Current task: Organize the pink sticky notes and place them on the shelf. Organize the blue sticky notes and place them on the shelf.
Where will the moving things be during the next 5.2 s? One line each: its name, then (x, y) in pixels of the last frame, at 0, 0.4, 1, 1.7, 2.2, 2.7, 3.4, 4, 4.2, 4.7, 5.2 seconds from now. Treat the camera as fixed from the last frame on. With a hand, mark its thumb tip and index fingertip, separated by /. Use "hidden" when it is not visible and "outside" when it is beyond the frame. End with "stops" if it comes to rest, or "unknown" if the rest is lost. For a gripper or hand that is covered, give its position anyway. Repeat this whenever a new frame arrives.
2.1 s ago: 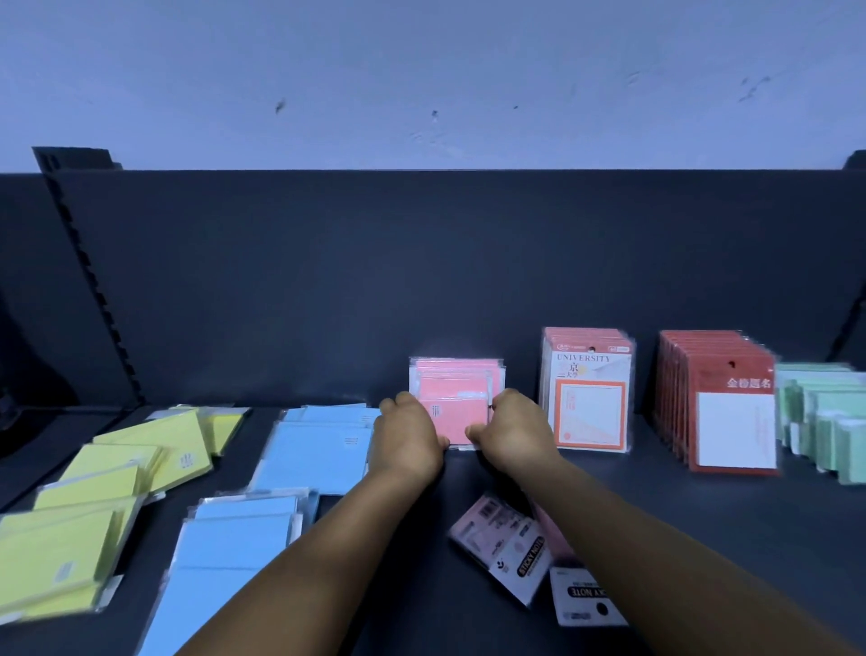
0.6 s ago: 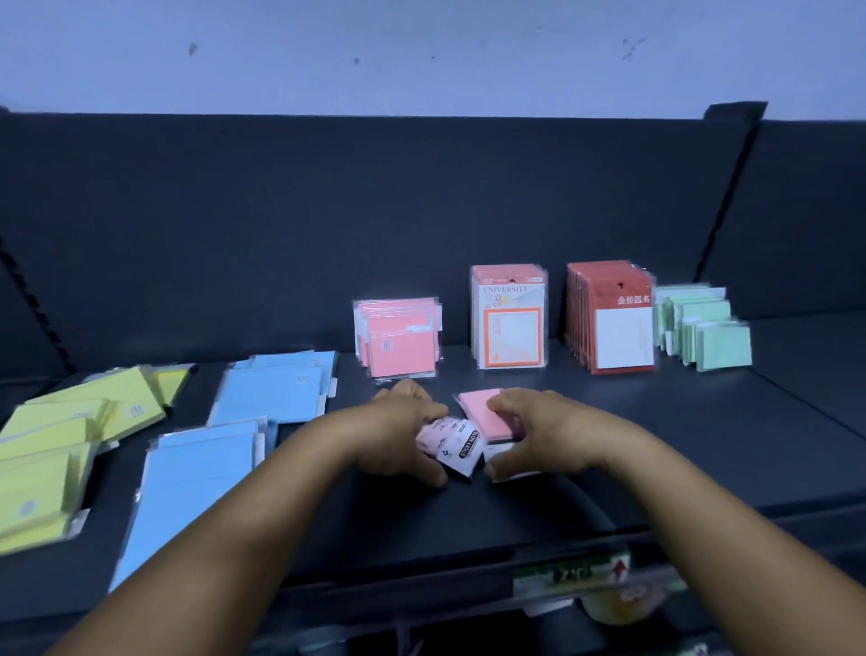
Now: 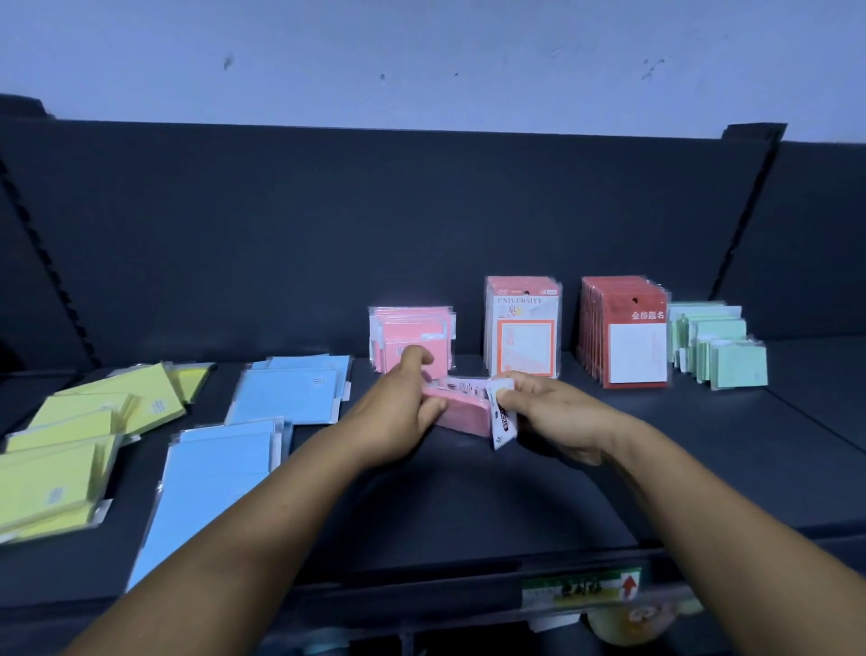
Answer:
bunch of small pink sticky note packs: (464, 408) (441, 391) (421, 368) stops
stack of wide blue sticky note packs: (290, 391) (290, 391) (290, 391) (290, 391) (290, 391) (290, 391) (290, 391) (283, 386) (283, 385) (291, 361) (286, 364)
left hand: (443, 396)/(438, 361) (421, 395)/(413, 378) (396, 377)/(375, 359) (404, 386)/(374, 368) (420, 420)/(392, 384) (372, 433)/(341, 387) (191, 402)/(186, 415) (255, 388)/(231, 394) (255, 391)/(240, 384) (265, 366)/(257, 351) (253, 366)/(257, 354)
right hand: (494, 400)/(469, 404) (468, 397)/(473, 387) (448, 374)/(463, 371) (443, 379)/(462, 377) (434, 413)/(467, 368) (385, 445)/(414, 382) (283, 411)/(317, 371) (292, 396)/(320, 377) (275, 401)/(326, 372) (290, 370)/(319, 348) (305, 364)/(322, 340)

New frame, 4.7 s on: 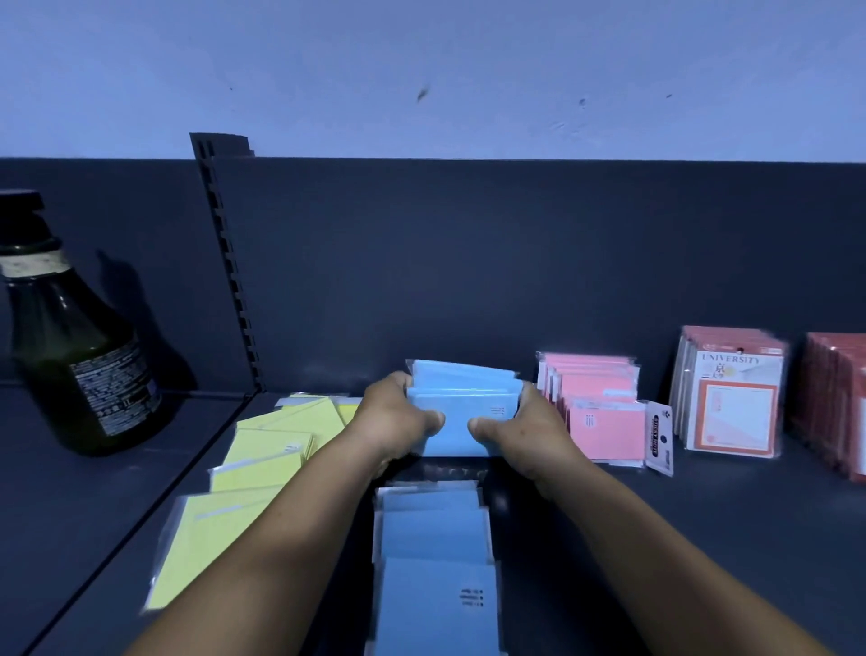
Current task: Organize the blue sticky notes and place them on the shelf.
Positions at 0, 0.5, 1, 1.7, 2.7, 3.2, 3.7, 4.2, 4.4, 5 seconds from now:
stack of wide blue sticky note packs: (463, 410) (456, 412) (459, 403) (468, 390) (460, 388) stops
wide blue sticky note pack: (429, 499) (429, 499) (429, 499) (429, 499) (429, 499) (429, 499) (463, 467) (472, 450) (467, 410) (465, 396)
left hand: (440, 414)/(427, 395) (425, 412)/(424, 397) (424, 409)/(418, 404) (435, 398)/(426, 397) (437, 516)/(401, 508) (434, 539)/(412, 497) (445, 448)/(420, 475) (432, 456)/(419, 453) (421, 428)/(413, 420) (431, 410)/(406, 382)
right hand: (466, 421)/(488, 395) (478, 414)/(491, 387) (486, 418)/(493, 408) (496, 403)/(509, 389) (445, 517)/(476, 475) (447, 564)/(470, 504) (494, 473)/(508, 483) (524, 464)/(533, 464) (516, 436)/(510, 433) (501, 417)/(511, 408)

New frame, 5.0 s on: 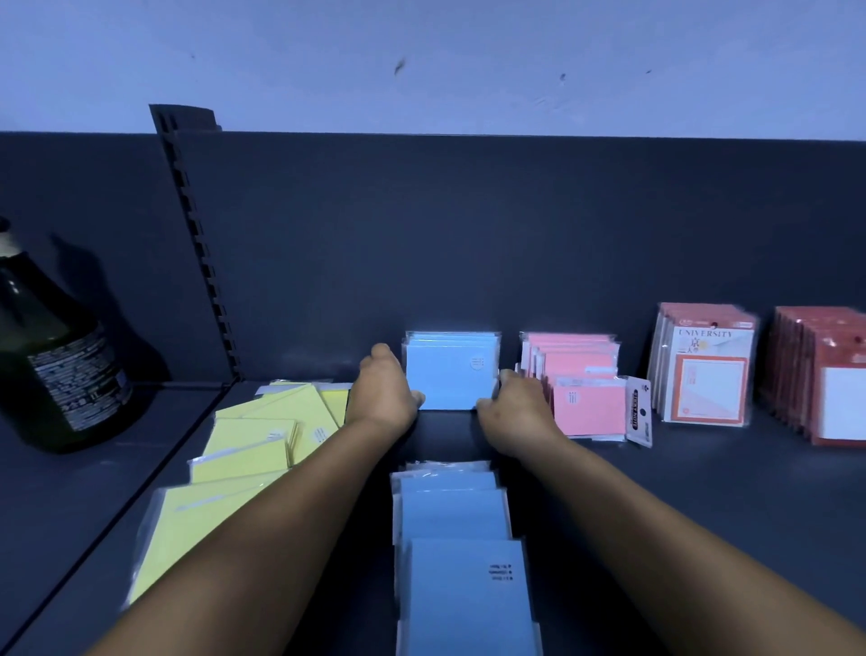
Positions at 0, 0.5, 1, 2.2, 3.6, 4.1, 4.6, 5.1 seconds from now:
square blue sticky note packs: (468, 597) (468, 597) (464, 522) (460, 446) (528, 368) (452, 385) (455, 395) (458, 387)
bunch of small blue sticky note packs: (452, 509) (452, 509) (443, 453) hidden (469, 455) (481, 505) stops
left hand: (416, 393)/(390, 366) (463, 506)/(431, 480) (450, 494)/(445, 417) (461, 461)/(427, 379) (469, 465)/(472, 425) (432, 389)/(436, 369) (434, 406)/(411, 375) (435, 403)/(416, 387)
right hand: (486, 398)/(496, 389) (450, 526)/(446, 437) (480, 522)/(460, 436) (470, 458)/(488, 372) (537, 363)/(552, 349) (467, 391)/(469, 359) (488, 409)/(485, 407) (478, 405)/(487, 400)

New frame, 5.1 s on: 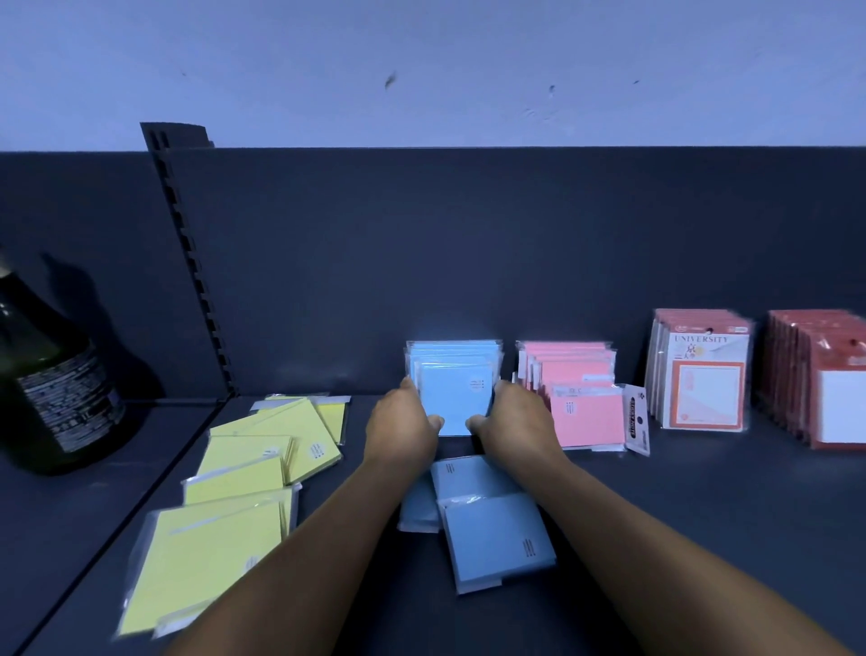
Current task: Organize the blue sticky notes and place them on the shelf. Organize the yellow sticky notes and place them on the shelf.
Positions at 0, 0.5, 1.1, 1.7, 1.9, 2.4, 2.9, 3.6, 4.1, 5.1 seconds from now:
bunch of small blue sticky note packs: (482, 521) (482, 521) (476, 502) (470, 468) (473, 464) (462, 423) (461, 425) (451, 429) stops
yellow sticky note pack with white header: (330, 415) (330, 415) (330, 415) (330, 415) (330, 415) (330, 415) (330, 415) (330, 415) (330, 415) (296, 394)
left hand: (433, 414)/(413, 398) (442, 422)/(413, 432) (471, 483)/(440, 483) (462, 484)/(446, 432) (454, 471)/(425, 434) (445, 433)/(416, 403) (442, 432)/(410, 413) (394, 441)/(368, 407) (212, 442)/(204, 456) (271, 432)/(264, 413)
right hand: (475, 416)/(485, 410) (475, 429)/(509, 427) (491, 552)/(492, 483) (479, 501)/(493, 396) (498, 480)/(500, 435) (487, 433)/(499, 432) (481, 437)/(491, 440) (398, 441)/(420, 385) (305, 446)/(334, 419) (303, 433)/(321, 402)

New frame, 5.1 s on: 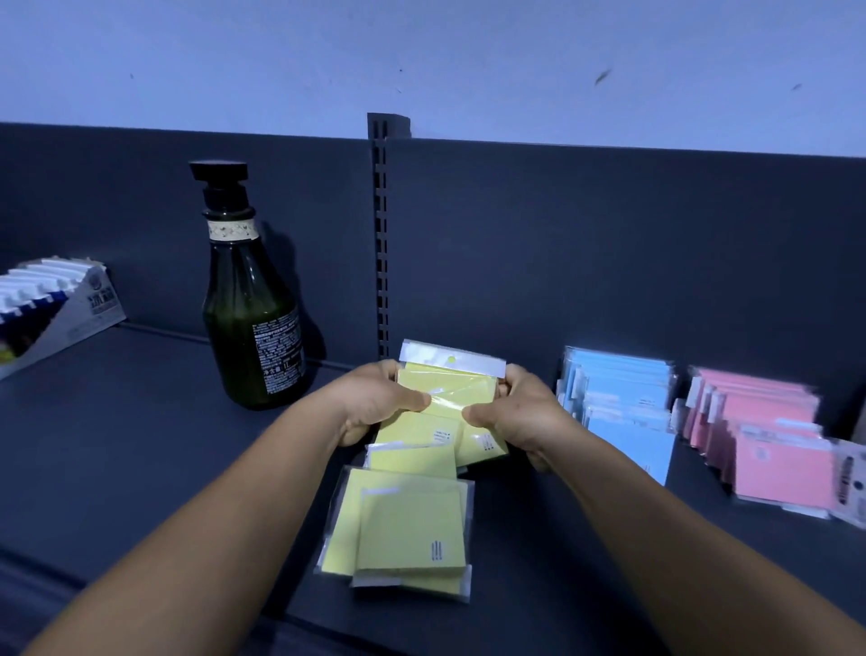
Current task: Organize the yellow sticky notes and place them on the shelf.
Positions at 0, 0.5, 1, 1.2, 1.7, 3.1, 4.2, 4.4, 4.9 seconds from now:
yellow sticky note pack with white header: (449, 379) (450, 393) (457, 388) (459, 402) (457, 407) (435, 393) (397, 358) (419, 388) (448, 384)
plain yellow sticky note pack: hidden hidden (467, 361) (467, 361) (467, 361) (467, 361) (453, 393) (471, 379) (459, 349)
square yellow sticky note pack: (472, 426) (476, 434) (502, 493) stops
left hand: (435, 410)/(421, 391) (433, 409)/(408, 401) (437, 407)/(435, 381) (424, 404)/(428, 395) (409, 401)/(400, 415) (402, 397)/(417, 377) (365, 360)/(380, 337) (380, 378)/(400, 353) (409, 381)/(418, 366)
right hand: (461, 418)/(476, 391) (457, 427)/(473, 404) (480, 410)/(487, 371) (499, 407)/(488, 385) (499, 421)/(491, 399) (474, 394)/(486, 392) (487, 399)/(476, 389) (480, 375)/(455, 359) (485, 385)/(495, 373)

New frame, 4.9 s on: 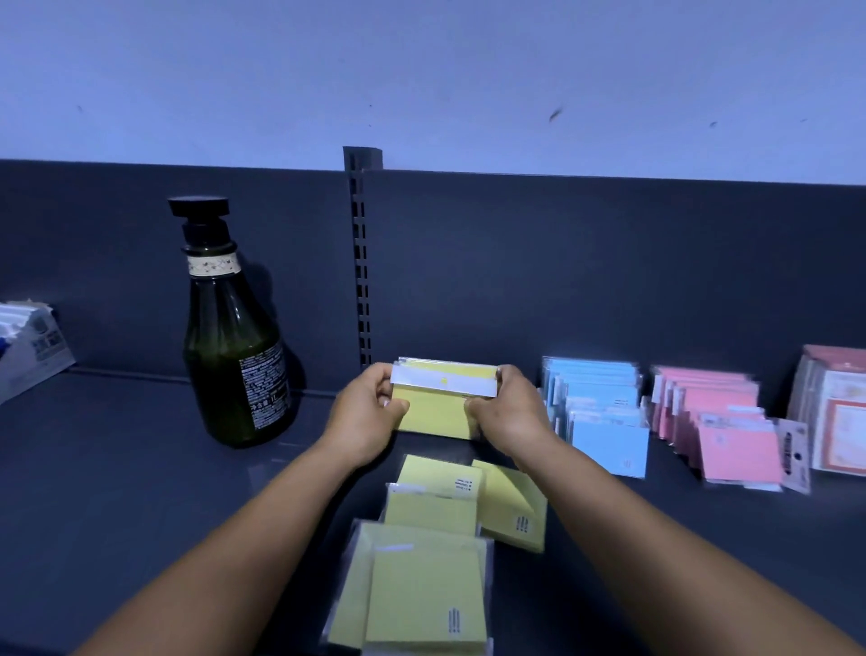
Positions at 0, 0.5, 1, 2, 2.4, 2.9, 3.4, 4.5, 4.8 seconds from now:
yellow sticky note pack with white header: (441, 402) (447, 393) (452, 387) (453, 372) stops
wide yellow sticky note pack in clear sleeve: (357, 584) (357, 584) (357, 584) (357, 584) (359, 603) (406, 553) (438, 456) (450, 398) (451, 398)
square yellow sticky note pack: (428, 595) (428, 595) (428, 595) (428, 595) (428, 573) (438, 556) (438, 604) stops
left hand: (400, 402)/(407, 386) (410, 393)/(407, 384) (420, 393)/(408, 387) (449, 476)/(406, 469) (427, 610)/(400, 497) (369, 522)/(379, 515) (391, 427)/(388, 421) (412, 401)/(402, 392) (418, 406)/(391, 393)
right hand: (474, 400)/(482, 386) (479, 402)/(487, 397) (485, 397)/(489, 402) (427, 490)/(450, 424) (437, 605)/(440, 471) (482, 549)/(478, 498) (487, 464)/(504, 476) (496, 407)/(497, 403) (481, 411)/(503, 400)

